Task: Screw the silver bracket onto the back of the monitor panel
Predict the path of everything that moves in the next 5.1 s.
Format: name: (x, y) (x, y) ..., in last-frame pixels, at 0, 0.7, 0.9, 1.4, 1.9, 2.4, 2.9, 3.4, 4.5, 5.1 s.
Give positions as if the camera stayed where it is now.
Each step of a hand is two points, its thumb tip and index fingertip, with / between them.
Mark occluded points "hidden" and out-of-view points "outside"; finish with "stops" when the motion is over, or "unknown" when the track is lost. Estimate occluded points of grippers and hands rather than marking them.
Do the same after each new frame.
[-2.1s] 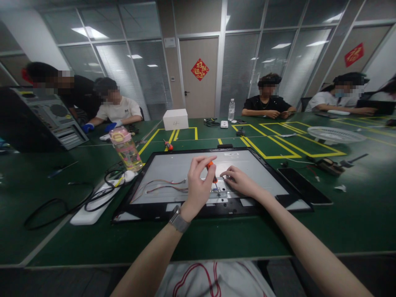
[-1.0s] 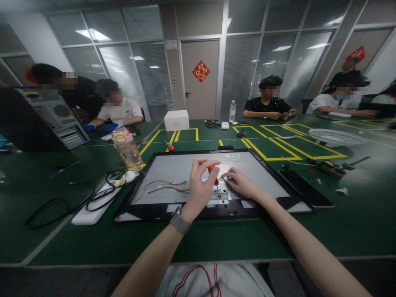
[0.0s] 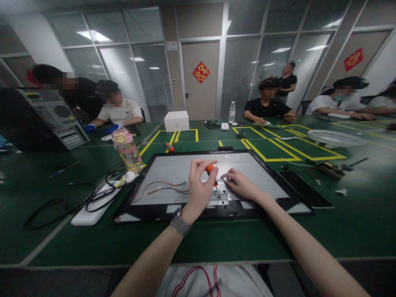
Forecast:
orange and black screwdriver: (214, 180) (193, 168) (194, 171) (197, 173) (198, 175) (196, 177) stops
left hand: (214, 168)/(217, 163) (196, 162)/(190, 150) (198, 164)/(192, 153) (201, 168)/(197, 156) (202, 172)/(204, 165) (195, 162)/(201, 162) (196, 164)/(201, 164) (194, 163)/(197, 162) (189, 161)/(196, 157) (195, 164)/(198, 157)

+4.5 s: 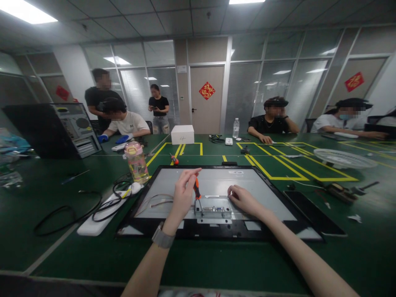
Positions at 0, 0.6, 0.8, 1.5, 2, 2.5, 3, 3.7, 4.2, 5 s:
left hand: (194, 176)/(201, 172) (200, 178)/(203, 172) (195, 177)/(203, 171) (200, 179)/(205, 175) (197, 179)/(206, 174) (200, 179)/(203, 172) (204, 181)/(203, 180) (197, 176)/(204, 173) stops

